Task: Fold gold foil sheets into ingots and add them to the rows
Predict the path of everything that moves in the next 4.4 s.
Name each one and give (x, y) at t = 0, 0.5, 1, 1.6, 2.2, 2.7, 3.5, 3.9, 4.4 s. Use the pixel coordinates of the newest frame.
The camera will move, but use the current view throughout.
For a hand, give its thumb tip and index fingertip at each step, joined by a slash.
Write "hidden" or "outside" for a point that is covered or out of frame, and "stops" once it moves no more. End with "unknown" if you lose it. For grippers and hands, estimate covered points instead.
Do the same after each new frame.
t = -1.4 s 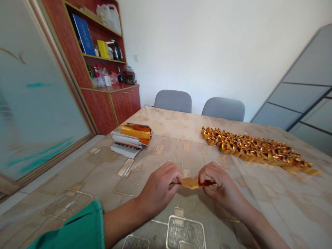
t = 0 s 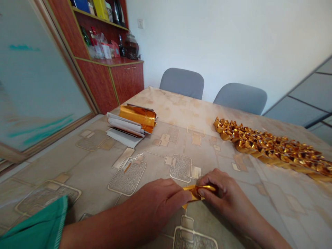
gold foil paper ingot: (193, 192) (192, 192) (194, 193) (191, 194) (195, 191) (195, 192) (191, 188) (190, 195) (199, 200)
left hand: (179, 206)/(192, 204) (182, 210)/(193, 205) (181, 212)/(193, 209) (179, 211)/(188, 209) (172, 208)/(193, 205) (189, 205)/(191, 204) (187, 190)/(190, 183) (190, 185)/(191, 177) (199, 202)/(195, 205)
right hand: (199, 189)/(198, 194) (197, 187)/(198, 191) (197, 187)/(199, 191) (195, 189)/(192, 189) (204, 229)/(194, 196) (203, 208)/(195, 202) (200, 188)/(201, 195) (207, 207)/(208, 213) (203, 196)/(207, 202)

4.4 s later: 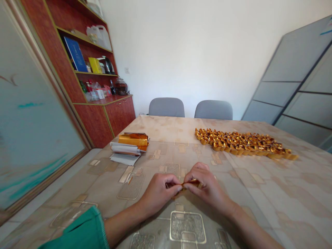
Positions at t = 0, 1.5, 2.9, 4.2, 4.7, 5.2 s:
gold foil paper ingot: (183, 187) (180, 173) (180, 183) (178, 175) stops
left hand: (182, 188)/(182, 193) (181, 173)/(179, 174) (180, 175)/(180, 178) (179, 172)/(179, 177) (182, 177)/(184, 180) (184, 179)/(186, 182)
right hand: (184, 182)/(188, 187) (185, 181)/(186, 188) (184, 190)/(177, 187) (183, 195)/(177, 194) (186, 177)/(190, 185) (184, 181)/(188, 187)

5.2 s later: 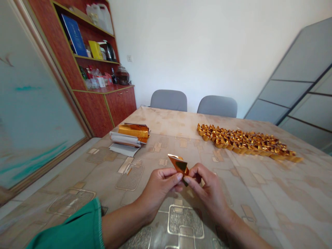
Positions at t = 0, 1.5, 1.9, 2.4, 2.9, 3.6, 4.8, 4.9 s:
gold foil paper ingot: (180, 168) (180, 172) (179, 166) (178, 167) (178, 168) (181, 170) (183, 178) (182, 181)
left hand: (186, 175)/(187, 178) (186, 178)/(185, 174) (184, 173)/(183, 174) (183, 172)/(179, 173) (184, 173)/(181, 174) (181, 170)/(177, 168) (180, 172)/(177, 174) (180, 174)/(178, 175)
right hand: (185, 176)/(189, 183) (188, 179)/(191, 180) (185, 177)/(190, 182) (187, 174)/(189, 181) (186, 175)/(188, 183) (190, 178)/(186, 169) (187, 188)/(178, 179) (186, 191)/(178, 188)

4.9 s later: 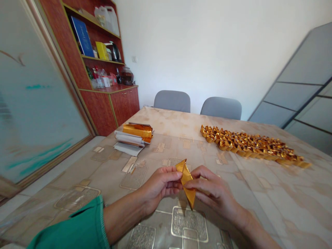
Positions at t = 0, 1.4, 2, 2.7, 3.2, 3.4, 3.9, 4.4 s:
gold foil paper ingot: (187, 182) (188, 171) (188, 171) (188, 173) (187, 171) (185, 170) (189, 172) (191, 173)
left hand: (185, 175)/(182, 176) (189, 177)/(190, 181) (190, 180)/(190, 188) (189, 176)/(186, 179) (188, 174)/(185, 177) (186, 174)/(184, 176) (189, 175)/(187, 175) (189, 175)/(185, 173)
right hand: (190, 193)/(182, 189) (192, 177)/(196, 183) (190, 178)/(195, 185) (190, 177)/(196, 175) (192, 177)/(194, 176) (192, 177)/(193, 178) (189, 178)/(192, 181) (190, 180)/(197, 184)

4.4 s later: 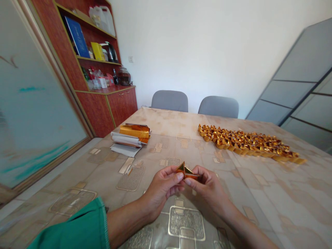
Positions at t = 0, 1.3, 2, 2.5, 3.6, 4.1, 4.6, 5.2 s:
gold foil paper ingot: (187, 172) (189, 171) (190, 182) (190, 184) (185, 188) (182, 187) (184, 186) (189, 174)
left hand: (185, 174)/(182, 173) (184, 172)/(181, 174) (188, 180)/(190, 180) (185, 184)/(189, 181) (189, 183)/(180, 181) (187, 178)/(179, 181) (188, 182)/(181, 181) (178, 169)/(181, 167)
right hand: (186, 180)/(193, 183) (187, 177)/(190, 180) (196, 175)/(185, 183) (196, 181)/(194, 188) (189, 180)/(189, 190) (189, 182)/(191, 192) (190, 180)/(192, 190) (196, 179)/(192, 175)

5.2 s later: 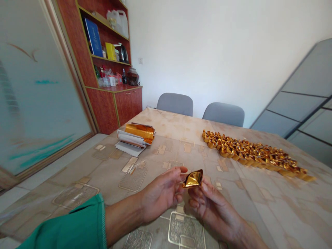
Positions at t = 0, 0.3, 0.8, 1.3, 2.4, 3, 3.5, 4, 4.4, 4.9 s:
gold foil paper ingot: (193, 180) (193, 185) (191, 184) (190, 191) (186, 194) (192, 189) (184, 193) (185, 193) (186, 184) (187, 177)
left hand: (183, 174)/(185, 172) (181, 177)/(186, 170) (185, 183)/(187, 174) (189, 186)/(188, 178) (192, 192)/(188, 183) (191, 190)/(191, 180) (190, 185)/(188, 186) (192, 199)/(189, 186) (187, 181)/(184, 175) (185, 178)/(183, 173)
right hand: (201, 186)/(196, 182) (197, 198)/(193, 192) (195, 198)/(193, 191) (197, 186)/(197, 198) (192, 191)/(191, 198) (198, 186)/(194, 191) (191, 190)/(187, 195) (191, 188)/(188, 194) (194, 182)/(189, 185) (189, 185)/(185, 181)

